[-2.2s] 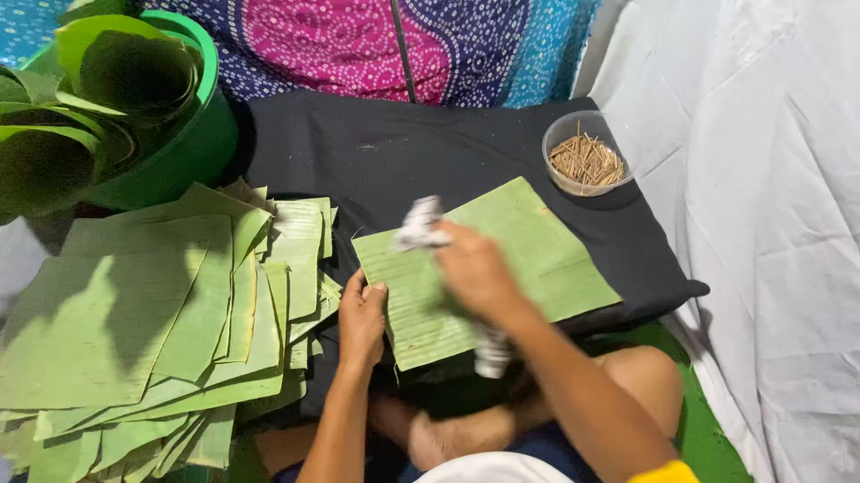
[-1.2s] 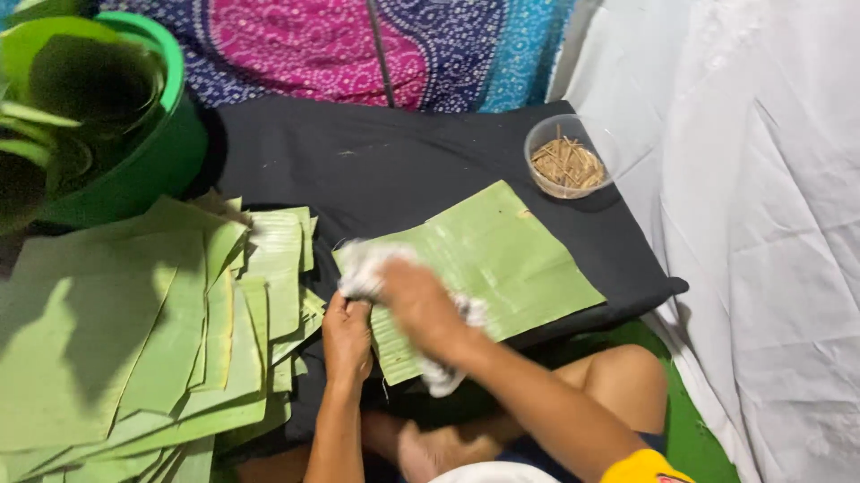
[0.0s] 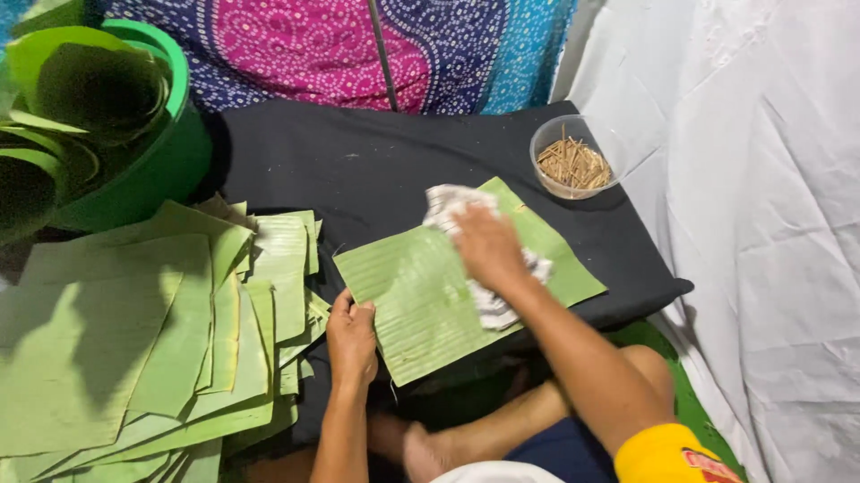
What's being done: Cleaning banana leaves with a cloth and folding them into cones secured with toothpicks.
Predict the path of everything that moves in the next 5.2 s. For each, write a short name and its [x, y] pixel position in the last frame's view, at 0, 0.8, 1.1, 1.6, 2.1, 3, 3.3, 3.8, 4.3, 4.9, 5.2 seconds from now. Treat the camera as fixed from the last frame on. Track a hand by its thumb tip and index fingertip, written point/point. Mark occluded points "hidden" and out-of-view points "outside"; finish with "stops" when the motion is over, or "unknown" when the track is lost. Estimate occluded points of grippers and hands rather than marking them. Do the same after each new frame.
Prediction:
banana leaf sheet: [464, 279] [456, 221] [492, 262] [453, 248] [484, 259] [478, 265] [466, 273] [472, 270] [467, 272] [500, 216] [460, 262]
white checkered cloth: [481, 252] [587, 225] [594, 217] [590, 216] [421, 299] [428, 266] [529, 216] [559, 230] [579, 238] [622, 219] [615, 221]
left hand: [371, 302]/[366, 283] [357, 253]/[356, 227] [379, 329]/[406, 315] [382, 308]/[352, 284] [387, 318]/[381, 296] [389, 320]/[381, 297] [387, 319]/[380, 296] [379, 301]/[360, 281] [382, 283]/[380, 266] [383, 321]/[400, 306] [409, 341]/[426, 345]
right hand: [456, 239]/[454, 213] [599, 210]/[589, 198] [608, 202]/[601, 195] [608, 195]/[598, 196] [391, 311]/[386, 275] [404, 263]/[401, 236] [505, 210]/[507, 184] [553, 238]/[548, 212] [582, 239]/[572, 214] [636, 220]/[641, 197] [620, 218]/[632, 200]

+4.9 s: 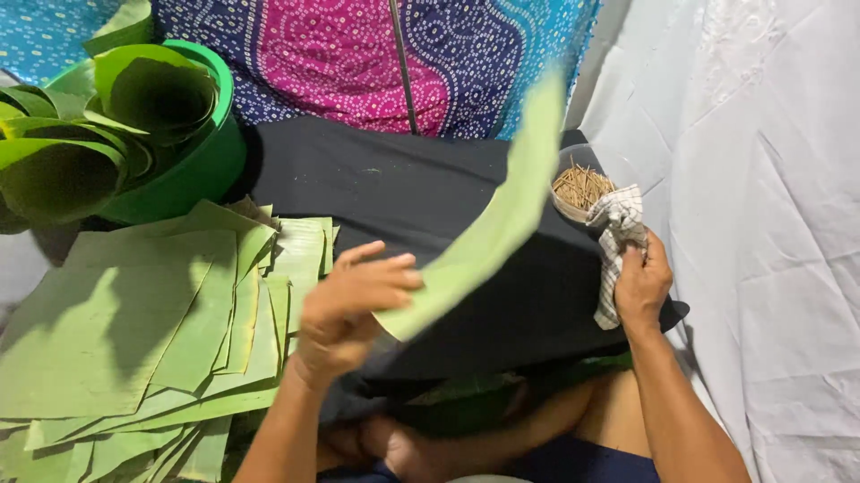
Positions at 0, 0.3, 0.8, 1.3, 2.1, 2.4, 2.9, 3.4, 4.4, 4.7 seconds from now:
banana leaf sheet: [497, 228] [463, 274] [458, 274] [450, 272] [483, 298] [487, 315] [469, 306] [470, 303] [479, 292] [475, 293]
left hand: [387, 317]/[402, 301] [410, 345]/[425, 349] [382, 328]/[394, 286] [401, 350]/[397, 308] [389, 330]/[389, 288] [377, 335]/[378, 291] [459, 322]/[448, 288] [452, 316]/[439, 287] [457, 274]/[457, 260] [455, 242]/[462, 209]
right hand: [632, 246]/[638, 226] [618, 243]/[630, 227] [531, 264]/[545, 231] [512, 270]/[542, 225] [583, 307]/[566, 291] [603, 276]/[565, 284] [555, 279]/[534, 269] [541, 262]/[524, 251] [536, 302]/[501, 280] [525, 308]/[501, 289]

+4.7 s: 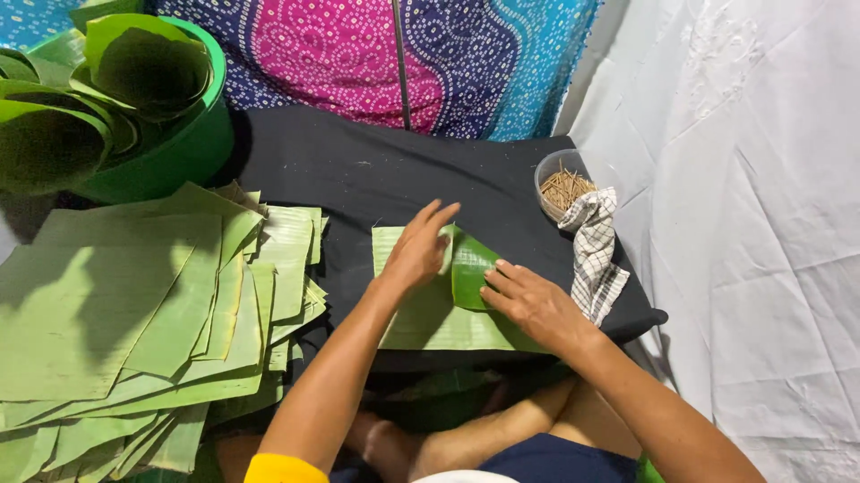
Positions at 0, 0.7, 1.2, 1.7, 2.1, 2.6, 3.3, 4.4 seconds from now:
banana leaf sheet: [461, 290] [466, 290] [461, 292] [451, 300] [452, 302] [451, 303] [465, 312] [470, 263]
left hand: [444, 239]/[452, 206] [444, 249]/[477, 236] [446, 248]/[460, 238] [438, 264]/[442, 256] [438, 263]/[440, 256] [432, 279]/[432, 262] [431, 293]/[438, 276] [444, 284]/[418, 245]
right hand: [510, 306]/[487, 287] [543, 311]/[525, 265] [528, 289]/[514, 269] [535, 339]/[516, 263] [549, 328]/[546, 327] [509, 306]/[499, 310] [506, 350]/[507, 341] [484, 327]/[487, 305]

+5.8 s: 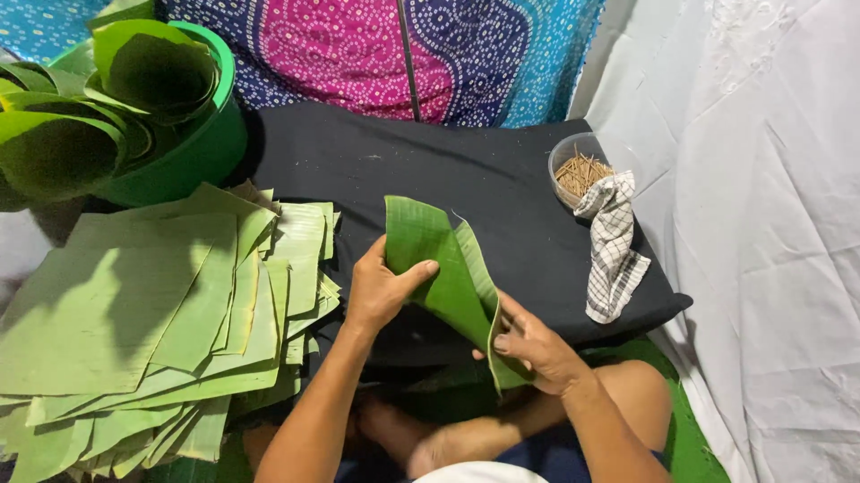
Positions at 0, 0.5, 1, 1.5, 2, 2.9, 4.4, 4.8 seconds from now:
banana leaf sheet: [450, 279] [438, 280] [444, 275] [438, 288] [440, 282] [438, 292] stops
left hand: [436, 266]/[423, 240] [428, 254]/[427, 247] [433, 276]/[435, 259] [425, 253]/[432, 267] [442, 286]/[443, 286] [439, 276]/[441, 278] [431, 283]/[435, 282] [433, 292]/[438, 291]
right hand: [500, 340]/[477, 292] [454, 345]/[475, 264] [497, 330]/[475, 266] [478, 321]/[457, 283] [492, 317]/[471, 270] [474, 308]/[455, 282] [477, 309]/[451, 282] [465, 315]/[460, 281]

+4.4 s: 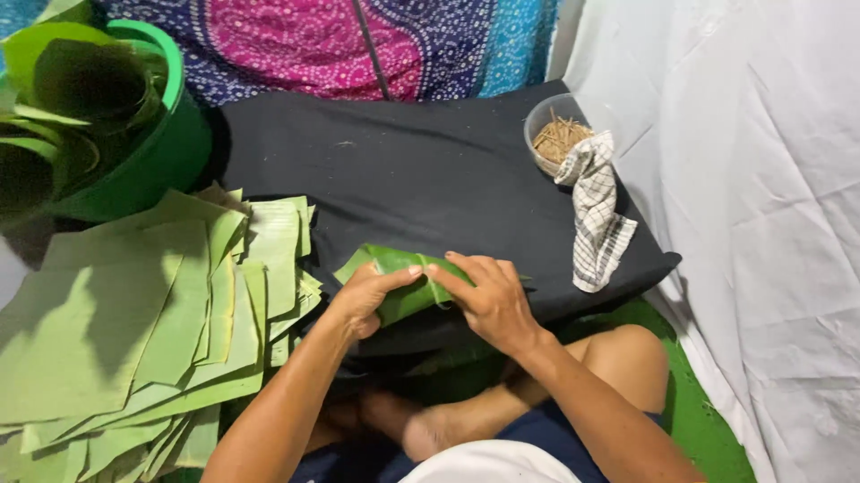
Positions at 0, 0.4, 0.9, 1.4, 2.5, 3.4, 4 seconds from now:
left hand: [413, 269]/[417, 267] [415, 279]/[422, 276] [415, 273]/[420, 275] [431, 289]/[428, 284] [425, 286]/[419, 280] [434, 289]/[425, 286] [437, 293]/[432, 290]
right hand: [461, 291]/[431, 267] [451, 298]/[441, 264] [460, 293]/[441, 278] [457, 297]/[440, 282] [596, 166]/[648, 107] [572, 167]/[575, 154] [566, 163]/[565, 155]

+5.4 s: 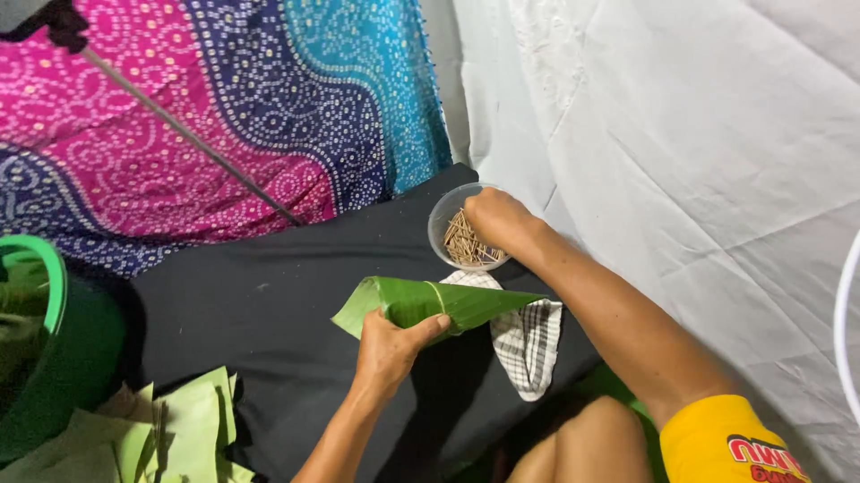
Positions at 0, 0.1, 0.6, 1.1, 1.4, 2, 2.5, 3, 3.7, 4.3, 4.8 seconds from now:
banana leaf sheet: [433, 305] [434, 299] [443, 277] [446, 275] [442, 279] [443, 265] [437, 218] [394, 285] [321, 396] [324, 410] [341, 414]
wooden toothpick: hidden hidden hidden hidden hidden hidden hidden [417, 290] [364, 396] [365, 416] [369, 424]
left hand: [444, 321]/[438, 314] [446, 312]/[440, 304] [454, 292]/[448, 284] [455, 290]/[450, 283] [449, 291]/[443, 283] [450, 279]/[445, 271] [448, 230]/[443, 222] [404, 300]/[403, 293] [341, 411]/[338, 405] [355, 432]/[343, 423] [353, 429]/[346, 407]
right hand: [485, 221]/[481, 218] [484, 221]/[481, 220] [473, 231]/[476, 233] [475, 233]/[466, 227] [471, 233]/[468, 226] [478, 216]/[473, 206] [496, 173]/[488, 164] [432, 302]/[425, 288] [380, 407]/[372, 393] [373, 419]/[371, 408] [381, 428]/[373, 416]

